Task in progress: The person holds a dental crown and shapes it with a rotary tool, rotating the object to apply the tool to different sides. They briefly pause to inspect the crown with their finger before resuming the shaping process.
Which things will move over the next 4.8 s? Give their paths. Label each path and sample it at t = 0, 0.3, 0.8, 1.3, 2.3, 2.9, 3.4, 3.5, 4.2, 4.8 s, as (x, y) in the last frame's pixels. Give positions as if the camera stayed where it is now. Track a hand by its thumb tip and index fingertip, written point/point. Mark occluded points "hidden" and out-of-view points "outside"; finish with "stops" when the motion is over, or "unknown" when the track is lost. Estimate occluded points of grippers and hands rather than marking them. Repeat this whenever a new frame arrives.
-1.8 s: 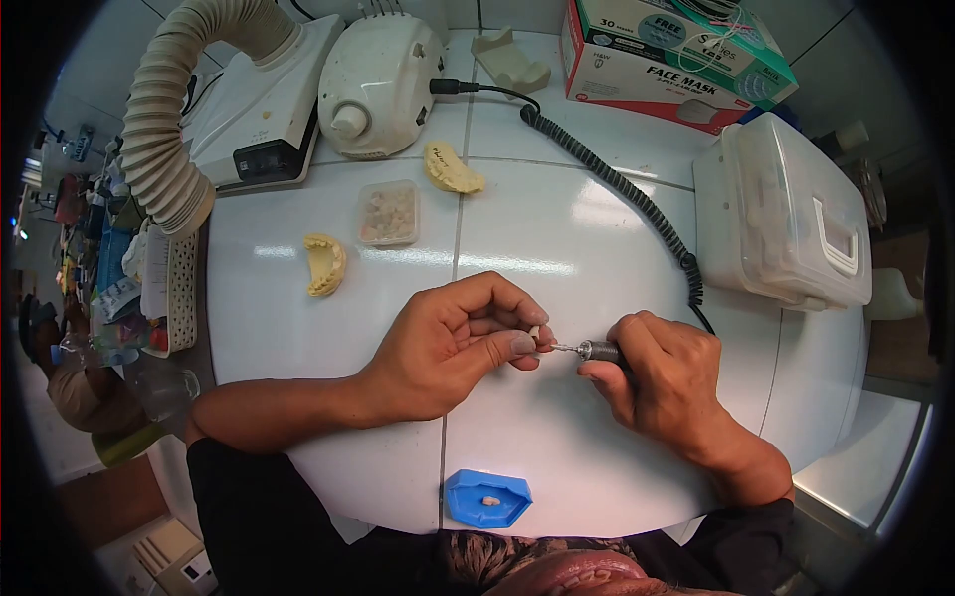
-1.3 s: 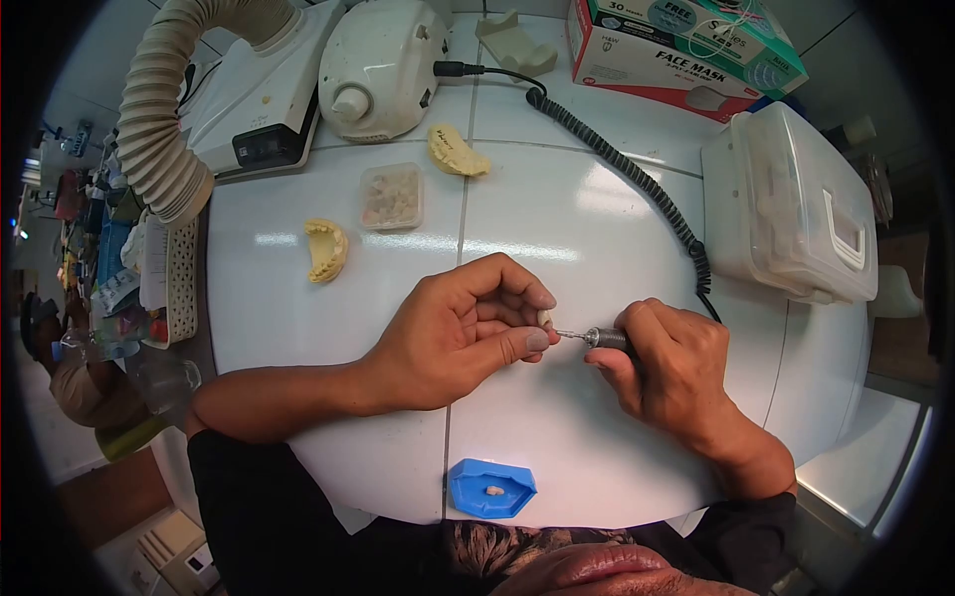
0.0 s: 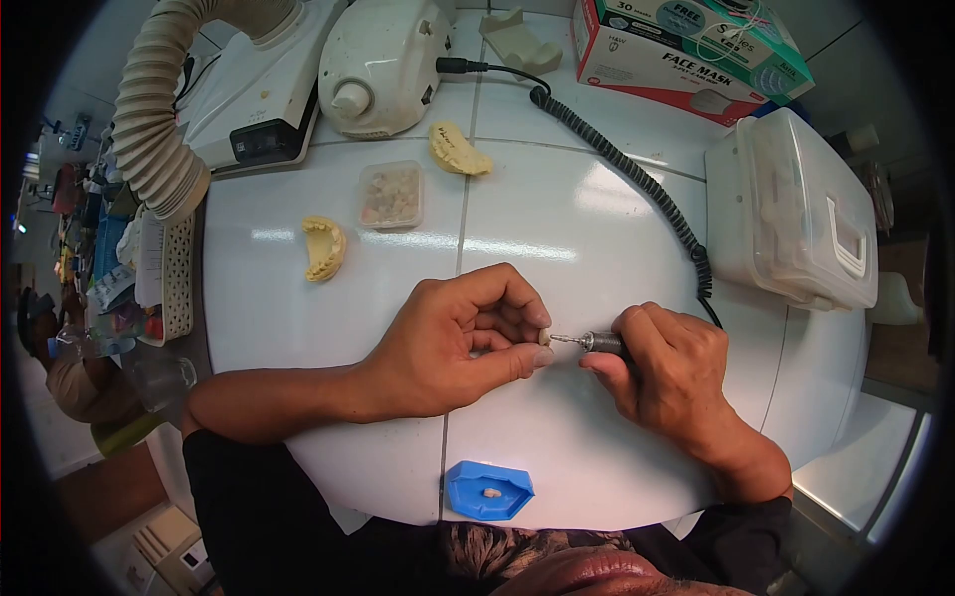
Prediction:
corded rotary dental handpiece: (607, 343) (603, 342) (598, 344) (597, 345) (608, 338) (619, 300) (622, 304) (622, 304) (618, 307) (620, 315)
left hand: (535, 361)/(536, 325) (540, 369)/(538, 333) (536, 371)/(534, 335) (539, 367)/(533, 331) (533, 359)/(532, 329) (544, 361)/(537, 332) (546, 356)/(539, 331) (544, 352)/(538, 327) (526, 334)/(538, 309) (523, 339)/(535, 317)
right hand: (573, 362)/(635, 351) (571, 362)/(634, 351) (567, 364)/(631, 355) (566, 366)/(631, 356) (574, 355)/(638, 350) (592, 314)/(644, 318) (599, 319)/(645, 320) (599, 321)/(645, 322) (597, 323)/(644, 323) (594, 331)/(646, 330)

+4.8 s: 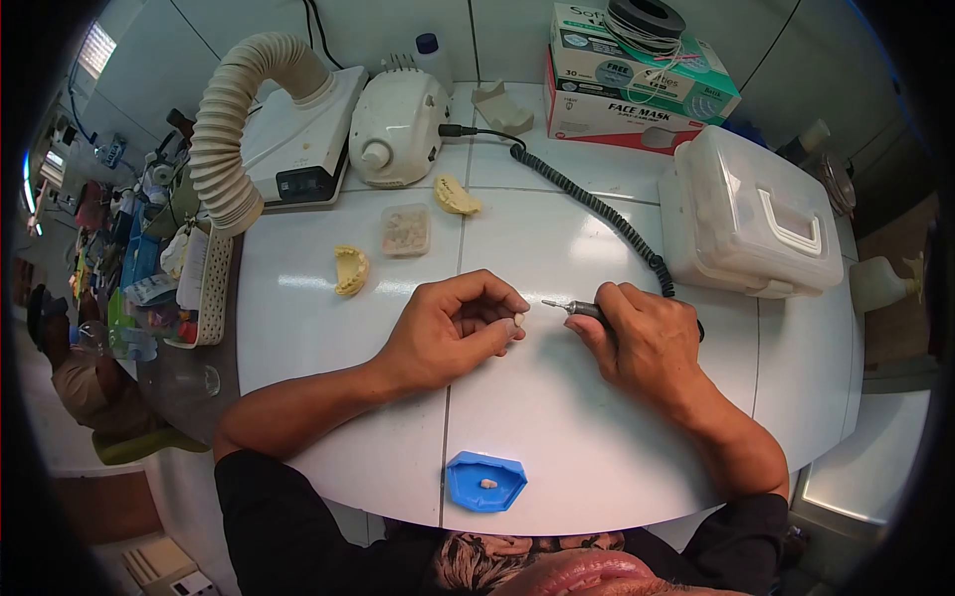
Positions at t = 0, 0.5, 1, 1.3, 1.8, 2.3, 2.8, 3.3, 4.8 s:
corded rotary dental handpiece: (588, 310) (576, 333) (571, 327) (571, 330) (572, 331) (572, 332) (598, 328) (598, 321) (586, 322)
left hand: (510, 331)/(519, 314) (508, 334)/(521, 319) (505, 338)/(512, 294) (504, 333)/(515, 305) (506, 332)/(514, 316) (506, 335)/(515, 316) (509, 336)/(514, 317) (511, 334)/(516, 311) (507, 332)/(514, 310)
right hand: (568, 324)/(613, 322) (552, 349)/(599, 340) (548, 343)/(596, 337) (549, 345)/(597, 337) (549, 347)/(597, 338) (550, 349)/(596, 335) (566, 341)/(596, 283) (569, 332)/(595, 274) (561, 334)/(589, 283)

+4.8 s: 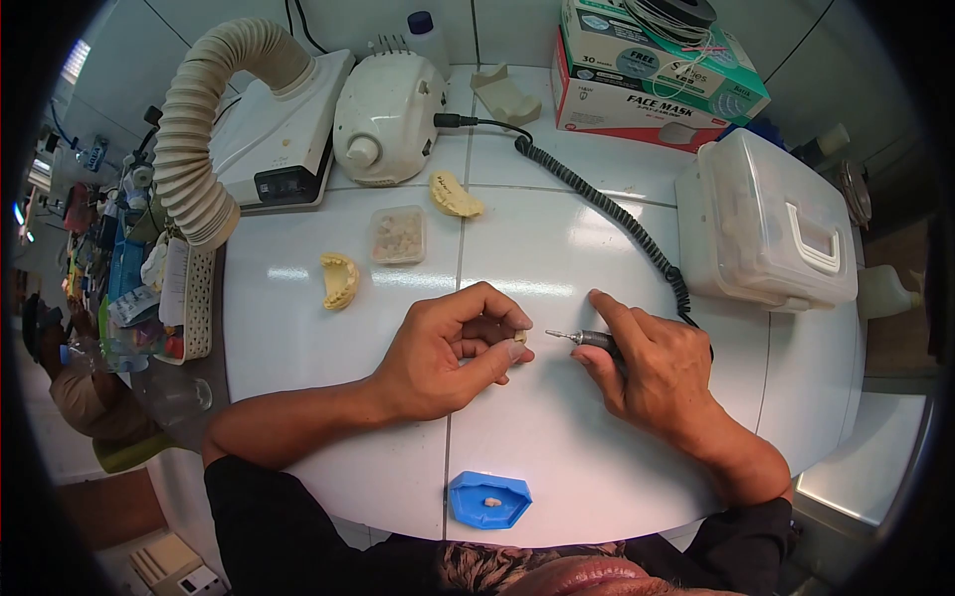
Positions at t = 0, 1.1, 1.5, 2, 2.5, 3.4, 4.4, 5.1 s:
corded rotary dental handpiece: (598, 341) (583, 347) stops
right hand: (571, 354)/(602, 298) (558, 362)/(610, 357) (559, 362)/(611, 357) (556, 363)/(610, 356) stops

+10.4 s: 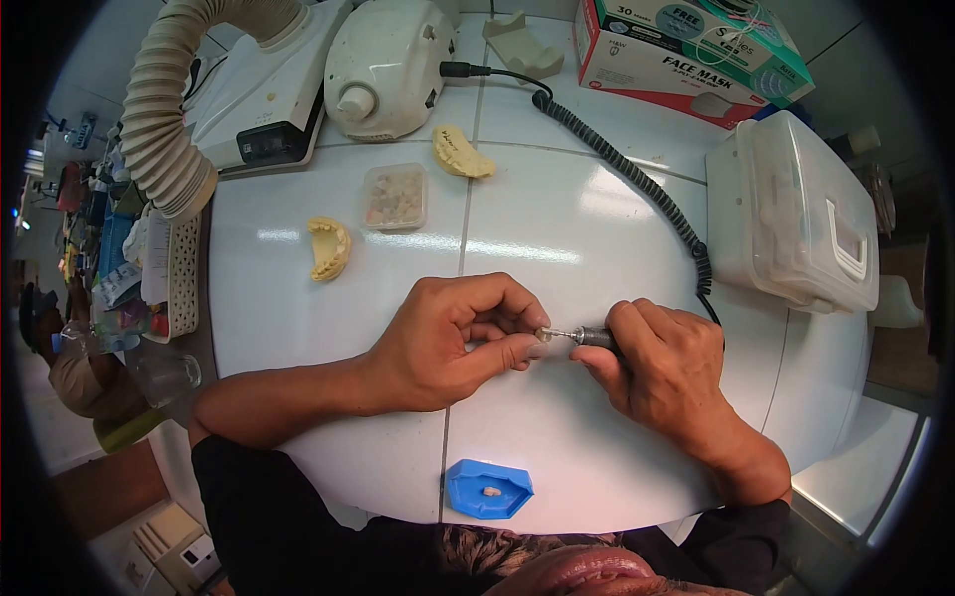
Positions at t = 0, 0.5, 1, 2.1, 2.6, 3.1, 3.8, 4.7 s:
small ivory dental crown: (543, 334) (544, 335) (542, 337) (542, 336) (538, 322) (532, 305) stops
left hand: (531, 343)/(533, 328) (529, 347)/(530, 330) (529, 355)/(530, 335) (530, 353)/(530, 330) (527, 333)/(542, 313) (522, 317)/(537, 297) (527, 320)/(533, 293) (529, 320)/(530, 286)

